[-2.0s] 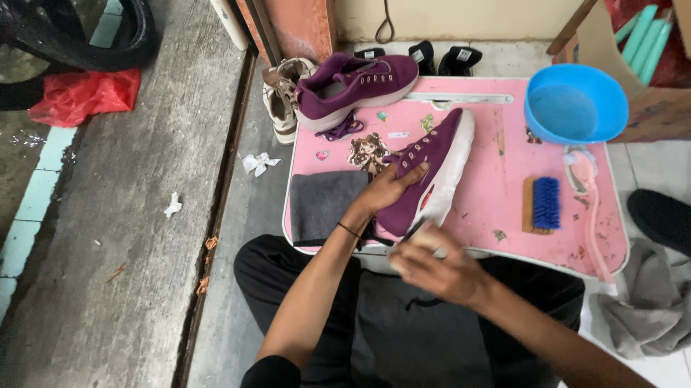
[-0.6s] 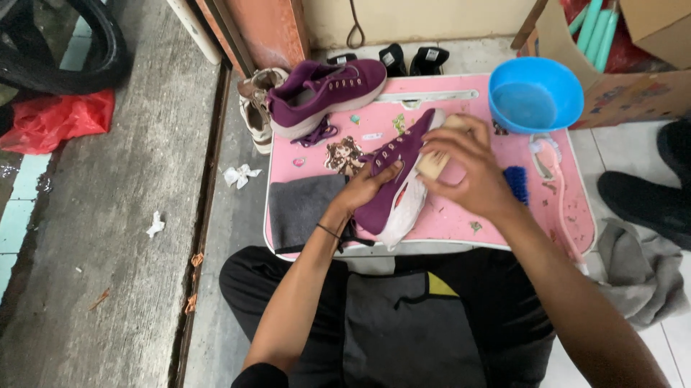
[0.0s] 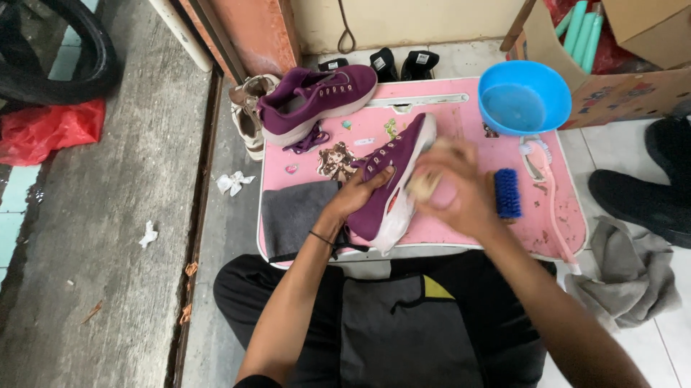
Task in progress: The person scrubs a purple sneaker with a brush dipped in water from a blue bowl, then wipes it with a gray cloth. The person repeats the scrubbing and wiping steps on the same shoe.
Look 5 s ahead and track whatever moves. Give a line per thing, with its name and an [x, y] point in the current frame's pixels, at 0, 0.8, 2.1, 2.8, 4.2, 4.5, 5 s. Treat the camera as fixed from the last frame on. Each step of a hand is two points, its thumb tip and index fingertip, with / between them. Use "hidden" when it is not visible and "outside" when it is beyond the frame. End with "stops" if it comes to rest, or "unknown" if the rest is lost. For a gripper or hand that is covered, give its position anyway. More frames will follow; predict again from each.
wooden brush with black bristles: [430, 176] [444, 107] [432, 180] [441, 143] [423, 179] [415, 185] [432, 159]
right hand: [412, 199]/[416, 170] [424, 126]/[429, 102] [413, 214]/[409, 185] [420, 169]/[421, 143] [407, 209]/[406, 176] [401, 210]/[399, 188] [418, 179]/[419, 158]

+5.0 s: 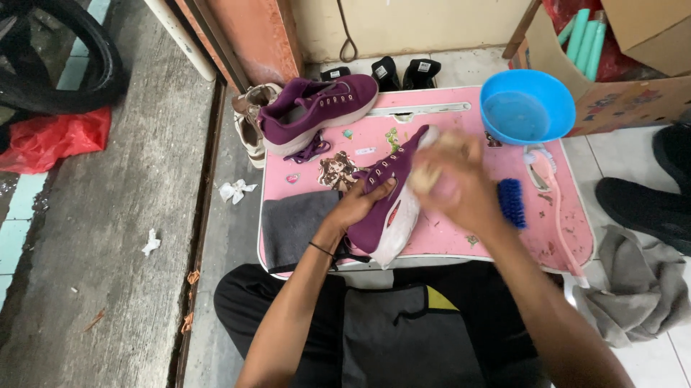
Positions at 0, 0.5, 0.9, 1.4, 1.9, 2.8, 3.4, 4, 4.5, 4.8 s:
wooden brush with black bristles: [434, 164] [433, 149] [439, 118] [441, 121] [442, 121] [432, 125] [431, 117] [433, 127] [430, 133] [429, 155]
right hand: [420, 184]/[421, 163] [415, 175]/[414, 149] [420, 140]/[419, 113] [421, 144]/[419, 122] [420, 141]/[424, 124] [416, 137]/[423, 130] [414, 130]/[418, 117] [416, 141]/[422, 129] [419, 145]/[425, 136] [411, 175]/[418, 160]

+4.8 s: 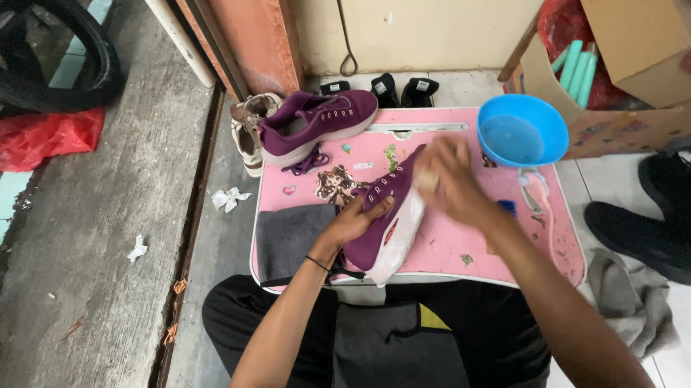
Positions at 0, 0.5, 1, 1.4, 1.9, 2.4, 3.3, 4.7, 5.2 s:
purple sneaker: [389, 216] [389, 215] [388, 215] [393, 205] [397, 202] [391, 204] [389, 203] [393, 202] [396, 206]
wooden brush with black bristles: [432, 170] [428, 180] [427, 195] [407, 225] [383, 250] [405, 218] [410, 208] [399, 240] [443, 234]
left hand: [403, 205]/[403, 212] [397, 205]/[400, 211] [398, 206]/[399, 210] [401, 203]/[405, 205] [392, 204]/[396, 211] [393, 207]/[393, 212] [396, 202]/[397, 206] [400, 200]/[404, 200] [393, 196]/[398, 186]
right hand: [413, 189]/[420, 174] [410, 197]/[418, 174] [405, 215]/[414, 192] [386, 255]/[388, 235] [361, 279]/[363, 257] [398, 225]/[397, 206] [386, 228]/[401, 199] [375, 271]/[380, 234] [449, 235]/[445, 219]

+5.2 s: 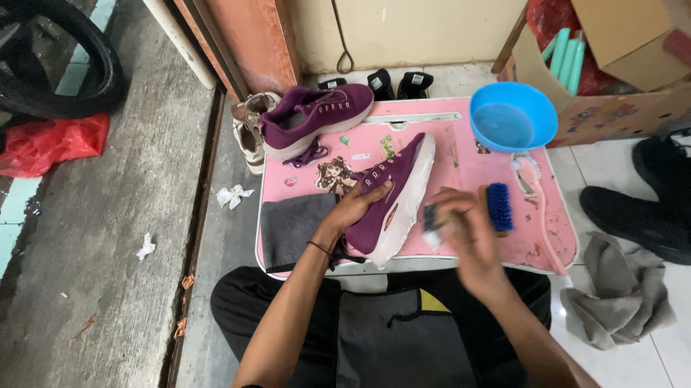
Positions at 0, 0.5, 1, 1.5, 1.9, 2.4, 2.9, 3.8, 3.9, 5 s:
purple sneaker: [393, 200] [360, 177] [237, 197] [237, 220] [300, 248] [323, 266] [298, 206] [263, 222] [264, 223] [226, 203]
wooden brush with black bristles: [438, 224] [441, 203] stops
gray cloth with pink underside: [296, 228] [296, 228] [296, 228] [299, 248] [387, 155] [322, 226] [304, 310] [430, 251] [433, 246] [295, 222]
left hand: [390, 190]/[395, 181] [349, 161]/[349, 147] [207, 206]/[216, 181] [214, 227]/[215, 208] [281, 254]/[285, 231] [317, 253]/[325, 242] [288, 227]/[292, 218] [232, 221]/[230, 200] [235, 226]/[233, 204] [194, 195]/[204, 199]
right hand: [444, 225]/[441, 210] [476, 205]/[462, 193] [424, 241]/[424, 223] [316, 228]/[323, 218] [438, 132]/[438, 114] [371, 233]/[337, 210] [346, 345]/[312, 320] [494, 244]/[458, 220] [491, 240]/[457, 216] [295, 269]/[291, 229]

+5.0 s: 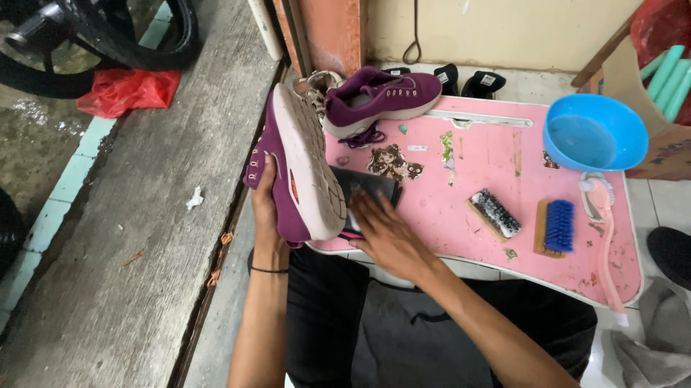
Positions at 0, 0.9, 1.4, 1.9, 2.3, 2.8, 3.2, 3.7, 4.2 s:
purple sneaker: [297, 167] [310, 169] [332, 181] [363, 184] [369, 190] [367, 197] [378, 220] [351, 215] [353, 221]
gray cloth with pink underside: [365, 196] [372, 208] [417, 212] stops
gray cloth with yellow underside: [416, 339] [416, 339] [416, 339] [416, 339] [410, 339] [424, 333] [434, 342] [478, 334] [447, 338]
left hand: [271, 154]/[277, 160] [280, 156]/[283, 155] [309, 176]/[315, 161] [342, 182]/[346, 171] [349, 187]/[351, 172] [349, 195]/[350, 180] [362, 215]/[363, 201] [327, 218]/[331, 199] [329, 224]/[334, 201]
right hand: [345, 244]/[348, 206] [353, 249]/[346, 223] [417, 342]/[419, 308] [448, 354]/[452, 313] [421, 349]/[421, 313] [439, 353]/[454, 323] [460, 357]/[463, 338] [453, 365]/[454, 329] [497, 371]/[488, 334]

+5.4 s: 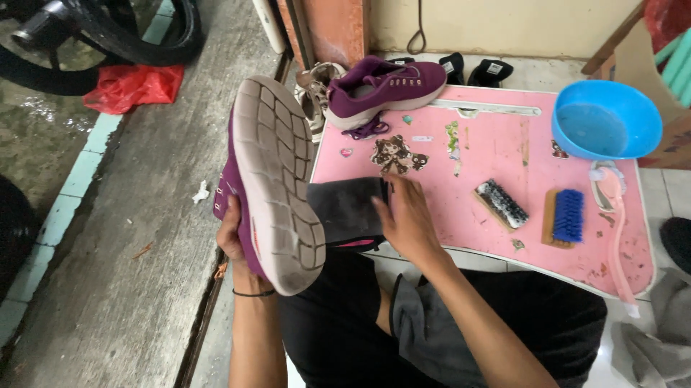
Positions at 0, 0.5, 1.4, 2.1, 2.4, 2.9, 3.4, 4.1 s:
purple sneaker: [270, 185] [317, 189] [396, 196] [381, 183] [414, 215] [342, 166] [216, 159] [428, 188]
gray cloth with pink underside: [348, 211] [423, 169] [590, 149] [513, 230] [478, 133] [401, 285] [375, 199] [331, 197]
left hand: [237, 197]/[256, 172] [309, 189]/[303, 167] [400, 212]/[404, 207] [386, 200]/[386, 178] [420, 230]/[425, 203] [338, 178]/[341, 164] [225, 192]/[216, 167] [416, 200]/[425, 177]
right hand: [373, 200]/[383, 176] [453, 168]/[464, 145] [613, 184]/[635, 147] [577, 262]/[574, 257] [483, 194]/[474, 139] [434, 328]/[401, 299] [405, 196]/[397, 185] [489, 291]/[486, 216]

